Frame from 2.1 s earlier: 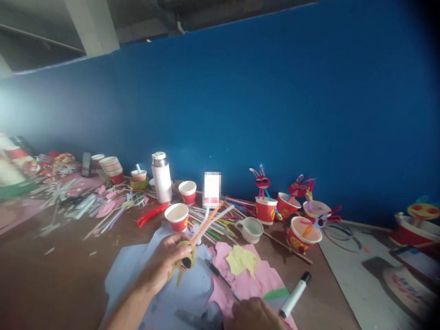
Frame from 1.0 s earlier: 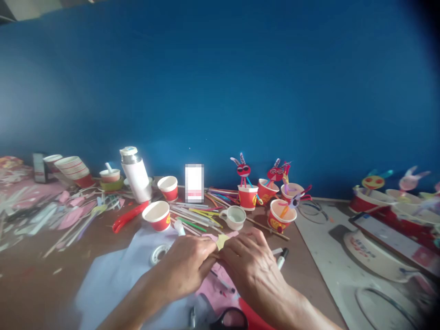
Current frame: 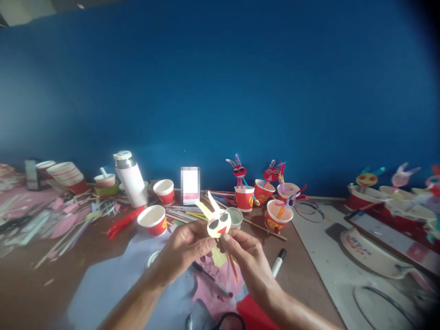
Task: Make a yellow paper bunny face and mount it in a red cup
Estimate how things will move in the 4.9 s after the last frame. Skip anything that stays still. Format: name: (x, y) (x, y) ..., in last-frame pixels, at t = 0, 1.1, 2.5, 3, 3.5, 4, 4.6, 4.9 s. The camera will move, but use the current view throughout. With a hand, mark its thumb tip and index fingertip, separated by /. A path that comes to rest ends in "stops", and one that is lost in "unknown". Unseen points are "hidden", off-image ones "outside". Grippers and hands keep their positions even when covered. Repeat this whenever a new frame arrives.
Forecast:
yellow paper bunny face on straws: (219, 225) (208, 227) (213, 217) (209, 212) (208, 213) (211, 213) (210, 212) (205, 221)
left hand: (215, 238)/(218, 238) (210, 229)/(210, 233) (217, 244)/(217, 252) (215, 239)/(213, 248) (213, 238)/(211, 249) (213, 237)/(212, 250) (206, 243)/(208, 241) (207, 258)/(207, 265)
right hand: (223, 234)/(220, 251) (216, 239)/(211, 249) (229, 224)/(222, 242) (220, 232)/(218, 249) (209, 248)/(215, 255) (209, 249)/(216, 259) (210, 250)/(214, 256) (203, 263)/(210, 266)

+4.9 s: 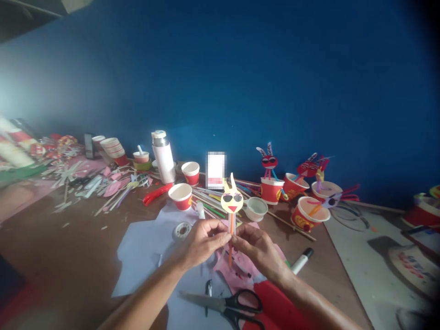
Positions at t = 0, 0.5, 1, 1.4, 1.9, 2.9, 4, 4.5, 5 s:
yellow paper bunny face on straws: (232, 203) (240, 216) (253, 208) (258, 206) (288, 221) (251, 243) (250, 272) (254, 287) (256, 287)
red paper cup: (181, 196) (181, 196) (180, 197) (170, 200) (207, 290) (219, 296) (211, 285) (208, 282) (207, 280)
left hand: (232, 235)/(231, 241) (232, 249)/(231, 257) (182, 198)/(168, 178) (174, 204)/(161, 182) (205, 314)/(191, 246) (215, 321)/(208, 252) (214, 309)/(199, 250) (213, 299)/(198, 248) (213, 296)/(198, 246)
right hand: (230, 239)/(234, 243) (231, 240)/(235, 246) (244, 228)/(247, 238) (245, 225)/(247, 234) (258, 245)/(255, 244) (227, 273)/(226, 272) (226, 282)/(225, 293) (226, 282)/(213, 301) (226, 285)/(212, 286)

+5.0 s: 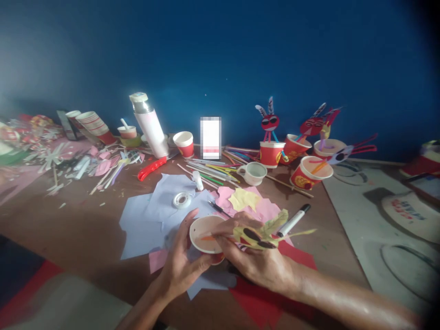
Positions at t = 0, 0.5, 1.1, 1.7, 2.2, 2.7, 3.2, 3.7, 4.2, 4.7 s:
yellow paper bunny face on straws: (255, 239) (259, 239) (260, 236) (239, 224) (227, 237) (241, 234) stops
red paper cup: (208, 238) (208, 239) (208, 238) (213, 241) (214, 251) (217, 240) (216, 238) (220, 242) (223, 249) (220, 245)
left hand: (213, 251)/(196, 211) (210, 251)/(195, 211) (210, 249)/(195, 210) (203, 247)/(208, 223) (209, 250)/(217, 224) (205, 253)/(211, 233) (194, 250)/(210, 240) (193, 253)/(211, 237) (197, 254)/(216, 237) (194, 250)/(209, 235)
right hand: (225, 240)/(211, 243) (233, 237)/(214, 242) (233, 238)/(214, 237) (224, 232)/(218, 236) (216, 239)/(214, 245) (227, 242)/(218, 234) (230, 234)/(225, 240) (233, 233)/(236, 245) unknown

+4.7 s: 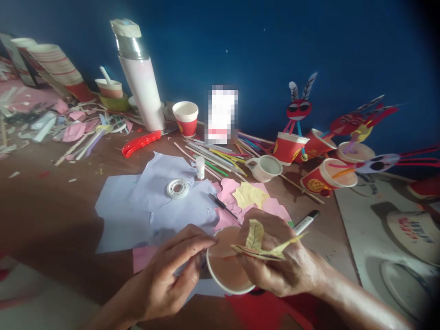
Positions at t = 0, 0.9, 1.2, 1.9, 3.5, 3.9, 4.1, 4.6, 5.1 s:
yellow paper bunny face on straws: (258, 252) (253, 251) (251, 250) (248, 249) (256, 163) (238, 185) (240, 189) (239, 178) (241, 173)
red paper cup: (231, 262) (232, 261) (239, 279) (245, 287) (241, 195) (229, 200) (229, 201) (229, 205) (232, 204)
left hand: (192, 259)/(217, 247) (190, 250)/(214, 229) (206, 271)/(225, 245) (222, 257)/(238, 247) (240, 221)/(232, 180) (231, 220)/(224, 196) unknown
right hand: (245, 253)/(246, 267) (245, 250)/(240, 258) unknown

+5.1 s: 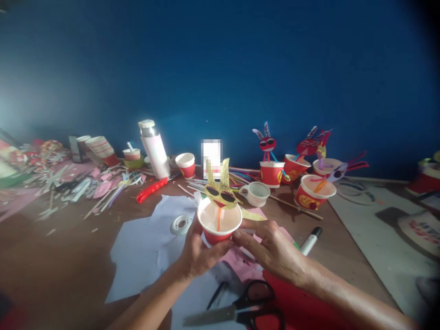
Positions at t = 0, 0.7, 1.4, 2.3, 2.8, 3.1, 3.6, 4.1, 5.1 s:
yellow paper bunny face on straws: (221, 196) (221, 184) (205, 177) (191, 175) (200, 223) (197, 224) (201, 226) stops
red paper cup: (219, 222) (222, 217) (210, 211) (199, 213) (200, 243) (199, 243) (202, 246) stops
left hand: (233, 242)/(222, 213) (232, 232)/(223, 206) (220, 222)/(209, 206) (211, 225)/(200, 200) (210, 255)/(197, 231) (209, 256)/(197, 232) (170, 307)/(176, 299) (220, 323)/(230, 313) (227, 313)/(233, 320)
right hand: (235, 232)/(235, 249) (238, 215)/(237, 235) (247, 204)/(232, 214) (244, 211)/(235, 215) (230, 234)/(227, 223) (227, 242)/(224, 230) (259, 251)/(222, 271) (240, 302)/(185, 300) (234, 304)/(183, 302)

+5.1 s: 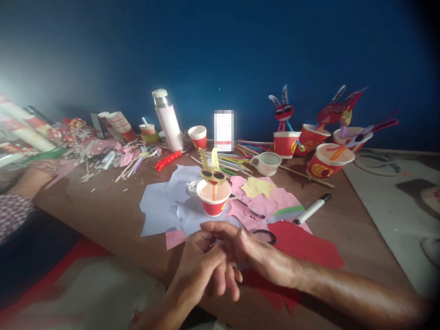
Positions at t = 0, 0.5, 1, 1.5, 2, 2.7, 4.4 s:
yellow paper bunny face on straws: (213, 176) (213, 176) (213, 176) (213, 176) (213, 176) (213, 176) (209, 191)
left hand: (234, 238)/(238, 245) (234, 240)/(235, 246) (222, 239)/(224, 249) (183, 227)/(187, 229) (203, 251)/(205, 256) (206, 252)/(210, 258) (218, 214)/(211, 195)
right hand: (240, 225)/(199, 229) (236, 233)/(201, 223) (236, 227)/(201, 223) (225, 219)/(223, 228) (218, 243)/(214, 243) (222, 244)/(224, 252) (220, 258)/(228, 255)

